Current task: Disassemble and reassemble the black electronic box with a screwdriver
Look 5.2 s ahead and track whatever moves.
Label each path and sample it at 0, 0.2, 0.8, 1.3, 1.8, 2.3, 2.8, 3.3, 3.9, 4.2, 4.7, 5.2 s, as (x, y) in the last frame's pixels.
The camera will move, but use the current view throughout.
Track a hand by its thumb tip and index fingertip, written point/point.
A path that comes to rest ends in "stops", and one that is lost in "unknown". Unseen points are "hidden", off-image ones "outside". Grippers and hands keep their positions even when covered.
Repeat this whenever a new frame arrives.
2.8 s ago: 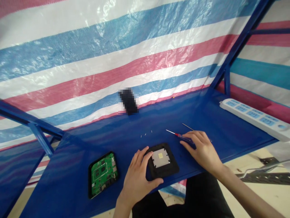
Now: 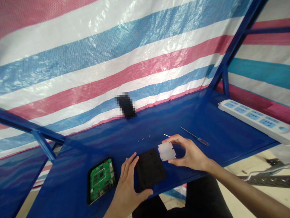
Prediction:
notched silver metal plate: (167, 151) (164, 160) (162, 171) (166, 172) (162, 182) (156, 186) (157, 174) (147, 158) (146, 167) (146, 167) (146, 167) (147, 171)
left hand: (143, 185)/(138, 157) (153, 179)/(146, 154) (152, 178)/(151, 161) (150, 175)/(153, 161) (164, 172)/(157, 157) (169, 190)/(155, 161) (145, 177)/(143, 165) (141, 163)/(141, 151) (140, 175)/(141, 163) (141, 176)/(141, 163) (142, 174)/(143, 162) (142, 173)/(143, 163)
right hand: (168, 160)/(165, 143) (167, 174)/(163, 150) (169, 187)/(163, 155) (174, 184)/(169, 157) (166, 215)/(153, 165) (163, 177)/(169, 180) (163, 169)/(169, 172) (154, 167)/(148, 147) (154, 173)/(147, 160) stops

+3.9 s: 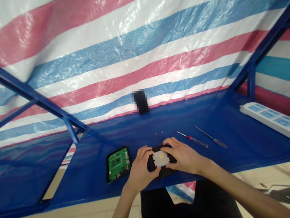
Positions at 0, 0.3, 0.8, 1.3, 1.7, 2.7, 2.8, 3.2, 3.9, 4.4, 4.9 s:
red-collared screwdriver with clear handle: (193, 140) (193, 140) (193, 140) (193, 140) (193, 140) (193, 140) (193, 140) (193, 140) (210, 129) (208, 147) (205, 148)
notched silver metal plate: (161, 159) (160, 159) (161, 160) (164, 165) (164, 169) (170, 170) (170, 170) (168, 167) (165, 168) stops
black plastic box cover: (162, 162) (162, 162) (162, 162) (162, 162) (162, 162) (162, 162) (162, 162) (164, 163) (164, 164) (164, 163) (167, 168)
left hand: (154, 166)/(156, 155) (155, 167)/(155, 155) (156, 165)/(157, 154) (156, 165)/(156, 156) (158, 165)/(157, 157) (158, 164)/(157, 158) (157, 164)/(157, 156) (157, 164)/(154, 151) (156, 164)/(150, 150) (158, 175)/(153, 151) (161, 181)/(156, 153)
right hand: (168, 166)/(161, 153) (168, 167)/(160, 153) (167, 165)/(161, 153) (166, 166)/(161, 154) (167, 165)/(160, 153) (167, 166)/(161, 155) (168, 165)/(162, 152) (204, 143)/(200, 137) (223, 140)/(218, 140) (220, 139)/(215, 136) (215, 141)/(213, 138)

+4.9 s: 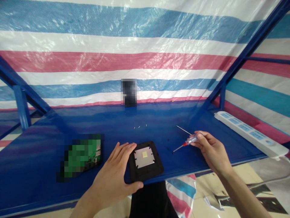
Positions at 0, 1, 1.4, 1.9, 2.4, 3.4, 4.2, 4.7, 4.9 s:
red-collared screwdriver with clear handle: (187, 143) (176, 143) (165, 141) (164, 142) stops
left hand: (136, 178)/(136, 145) (139, 190)/(141, 149) (143, 181)/(147, 152) (143, 183)/(148, 152) (143, 183)/(150, 151) (143, 181)/(151, 154) (142, 180)/(153, 156) stops
right hand: (197, 133)/(195, 134) (188, 131)/(184, 133) (175, 129)/(174, 133) (174, 130)/(173, 134) (175, 131)/(174, 134) stops

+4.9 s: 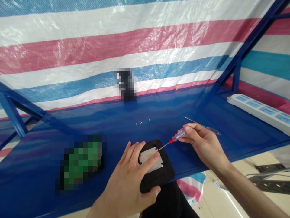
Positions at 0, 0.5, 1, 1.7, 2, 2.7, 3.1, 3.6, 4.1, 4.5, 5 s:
red-collared screwdriver with clear handle: (173, 140) (173, 140) (173, 139) (172, 138) (169, 136) (154, 144) (157, 142) (160, 145) (160, 145) (154, 145) (152, 145)
left hand: (149, 181)/(159, 154) (148, 183)/(158, 155) (149, 183)/(156, 153) (151, 183)/(155, 150) (152, 182)/(156, 150) (154, 186)/(147, 144) (141, 183)/(138, 147) (142, 183)/(137, 147) (141, 182)/(137, 147) (144, 183)/(138, 147) (145, 184)/(139, 148)
right hand: (185, 126)/(183, 128) (185, 126)/(183, 128) (185, 126)/(184, 127) (183, 125)/(183, 126) (176, 124)/(178, 122) (157, 142)/(145, 136) (164, 135)/(149, 133) (167, 135)/(157, 135) (165, 135)/(158, 135) (153, 136)/(149, 132) (154, 135)/(147, 127)

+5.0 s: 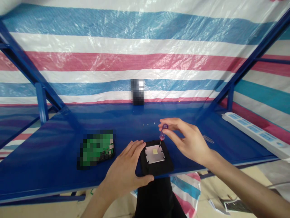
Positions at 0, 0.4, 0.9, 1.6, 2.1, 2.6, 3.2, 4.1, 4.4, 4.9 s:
right hand: (164, 130)/(160, 123) (162, 132)/(161, 129) (171, 135)/(169, 133) (169, 131)/(164, 124) (164, 133)/(164, 127) (164, 132)/(164, 130) (167, 133)/(160, 127) (165, 132)/(164, 123) (168, 131)/(160, 126) (165, 136)/(162, 127)

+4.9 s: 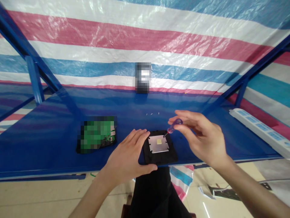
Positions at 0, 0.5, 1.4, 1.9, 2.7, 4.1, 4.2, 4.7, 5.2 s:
red-collared screwdriver with clear handle: (171, 129) (171, 130) (171, 129) (169, 129) (201, 129) (204, 134) (203, 135) (193, 137) (192, 138)
left hand: (153, 165)/(150, 133) (153, 164)/(150, 134) (153, 164)/(149, 134) (152, 164)/(150, 134) (152, 163)/(149, 133) (161, 162)/(162, 145) (164, 160)/(166, 147) (161, 161)/(165, 149) (163, 161)/(168, 148)
right hand: (175, 125)/(173, 115) (174, 127)/(173, 119) (174, 124)/(173, 120) (170, 125)/(169, 119) (215, 123)/(220, 121) (219, 128)/(221, 128) (218, 129)/(220, 129) (205, 131)/(208, 130) (204, 132)/(208, 131)

